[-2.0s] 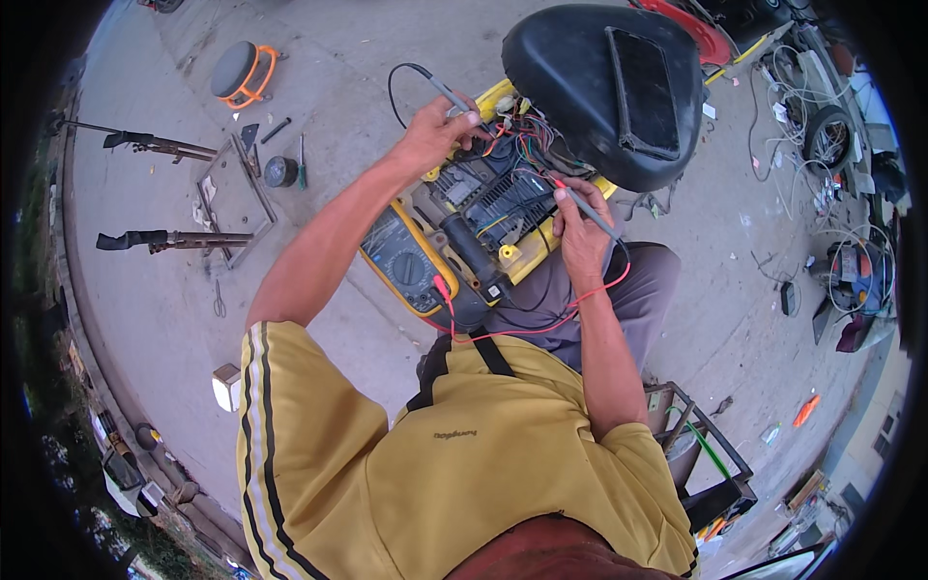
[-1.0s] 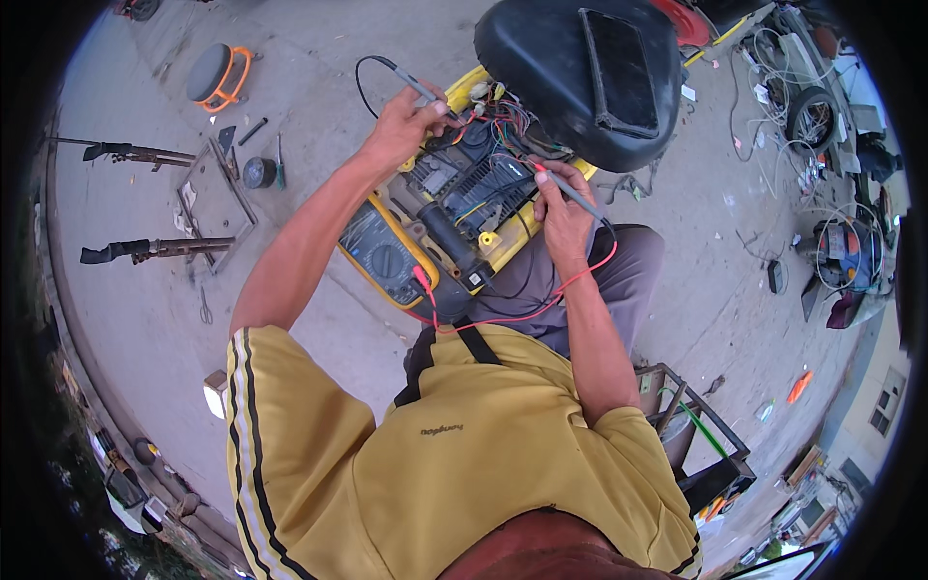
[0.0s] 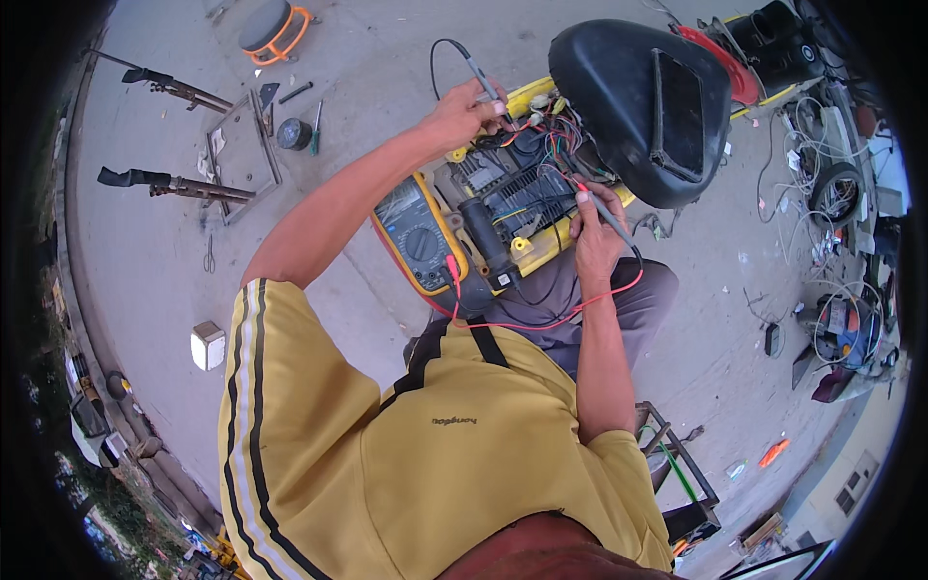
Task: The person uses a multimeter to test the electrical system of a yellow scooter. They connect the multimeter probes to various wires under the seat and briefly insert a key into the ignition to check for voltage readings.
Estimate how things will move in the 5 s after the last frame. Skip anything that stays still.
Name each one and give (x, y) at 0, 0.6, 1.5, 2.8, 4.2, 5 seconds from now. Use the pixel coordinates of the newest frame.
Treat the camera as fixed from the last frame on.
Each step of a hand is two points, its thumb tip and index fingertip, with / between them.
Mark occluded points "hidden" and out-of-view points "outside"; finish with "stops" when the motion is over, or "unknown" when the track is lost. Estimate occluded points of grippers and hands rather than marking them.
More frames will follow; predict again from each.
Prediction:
gray multimeter probe with red lead: (605, 212) (603, 214) (605, 216) (607, 216) (603, 216) (578, 203)

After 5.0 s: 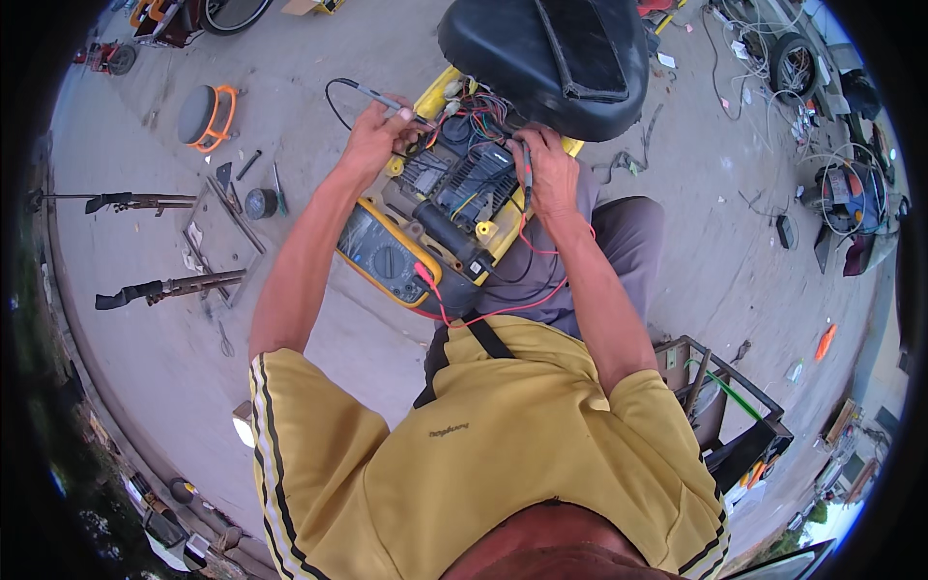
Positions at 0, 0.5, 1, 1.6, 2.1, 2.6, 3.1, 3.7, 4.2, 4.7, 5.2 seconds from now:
gray multimeter probe with red lead: (528, 168) (525, 162) (511, 183) (529, 189) (562, 175) (549, 167) (537, 157) (544, 164) stops

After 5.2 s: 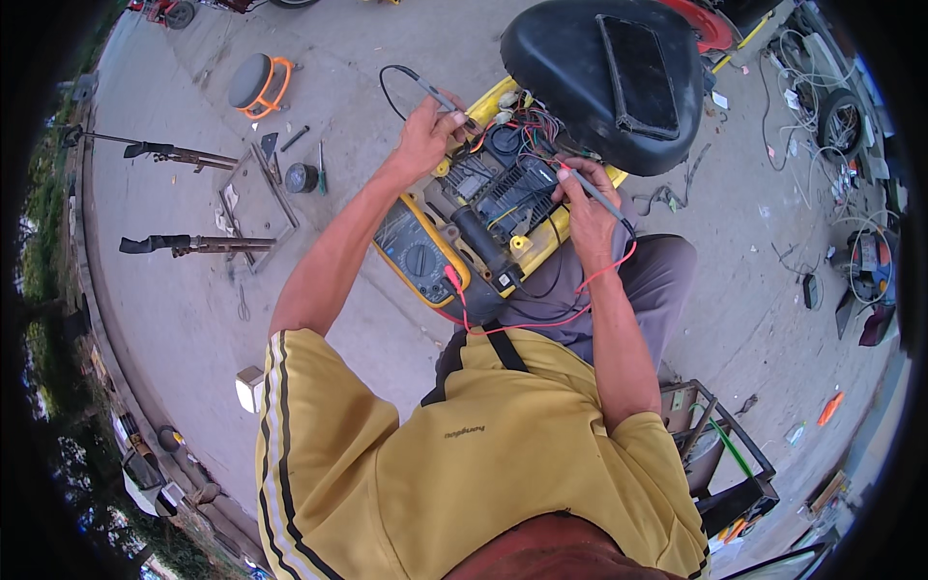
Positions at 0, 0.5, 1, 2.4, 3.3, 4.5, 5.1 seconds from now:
gray multimeter probe with black lead: (441, 99) (441, 100) (450, 91) (458, 213) (521, 232) (524, 183) (519, 175)
gray multimeter probe with red lead: (592, 190) (594, 190) (601, 190) (589, 189) (599, 186) (564, 223) (584, 221)
left hand: (458, 116)/(459, 110) (460, 118)/(459, 113) (467, 113)/(468, 106) (475, 227)/(474, 217) (531, 250)/(527, 242) (542, 190)/(542, 183) (535, 182)/(535, 171)
right hand: (563, 170)/(562, 162) (562, 172)/(561, 162) (567, 170)/(568, 163) (559, 171)/(558, 163) (565, 171)/(564, 159) (579, 206)/(575, 182) (586, 191)/(589, 171)

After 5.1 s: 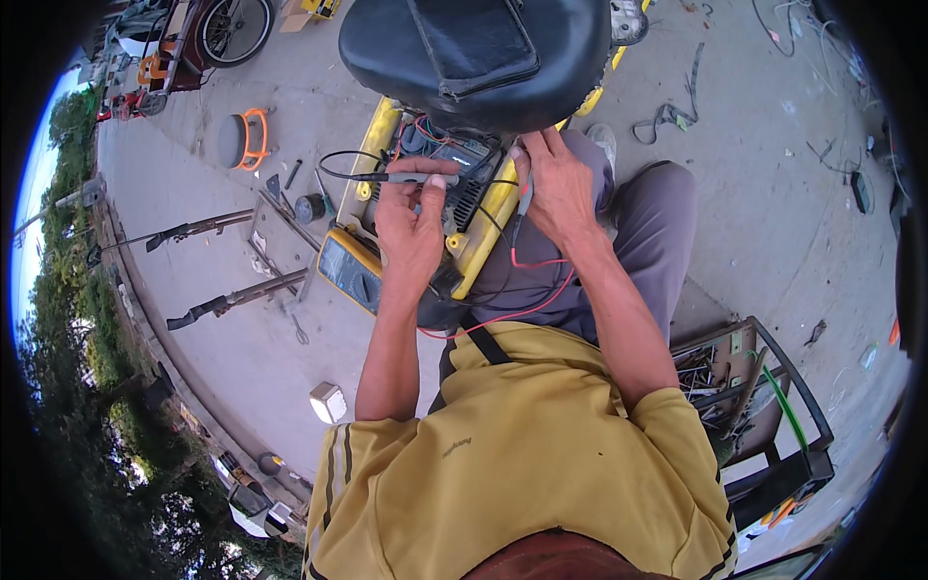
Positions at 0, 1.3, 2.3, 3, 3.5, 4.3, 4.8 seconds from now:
gray multimeter probe with black lead: (419, 178) (393, 235) (378, 256) (387, 256) (388, 253) (260, 404) hidden
gray multimeter probe with red lead: (526, 193) (541, 123) (540, 152) (544, 185) (532, 166) (515, 200) (521, 217)
left hand: (439, 178)/(436, 165) (417, 227)/(429, 218) (399, 251)/(410, 239) (408, 247)/(423, 238) (411, 245)/(424, 236) (275, 446)/(306, 442) (281, 545)/(298, 530)
right hand: (519, 157)/(514, 134) (524, 126)/(537, 119) (522, 134)/(533, 129) (524, 155)/(524, 142) (517, 142)/(523, 133) (505, 166)/(499, 151) (507, 187)/(500, 165)

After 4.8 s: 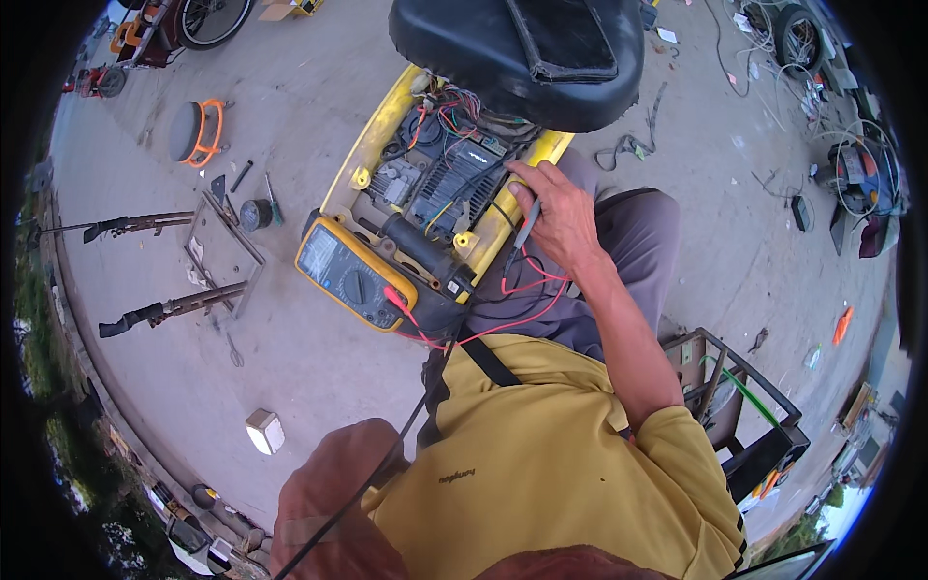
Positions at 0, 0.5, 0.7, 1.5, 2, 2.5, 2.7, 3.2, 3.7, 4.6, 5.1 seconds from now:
gray multimeter probe with black lead: hidden hidden hidden hidden (368, 263) (446, 180) (452, 170) (466, 163) (468, 163) (477, 169) hidden
gray multimeter probe with red lead: (529, 220) (528, 217) (528, 216) (526, 212) (513, 204) (499, 195) (495, 193) (493, 198) (496, 207) (509, 193) (516, 194)
left hand: outside outside/(322, 572) outside/(320, 567) outside/(326, 561) (433, 247)/(436, 238) (466, 184)/(459, 173) (471, 178)/(458, 173) (470, 180)/(457, 164) (469, 178)/(455, 165) (483, 173)/(451, 167) (487, 178)/(445, 159)
right hand: (517, 190)/(513, 167) (510, 197)/(479, 155) (513, 193)/(476, 144) (534, 199)/(516, 167) (511, 182)/(514, 169) (501, 181)/(510, 175) (502, 180)/(511, 175) (499, 184)/(504, 168) (506, 187)/(509, 176) (510, 173)/(537, 159) (512, 172)/(542, 164)

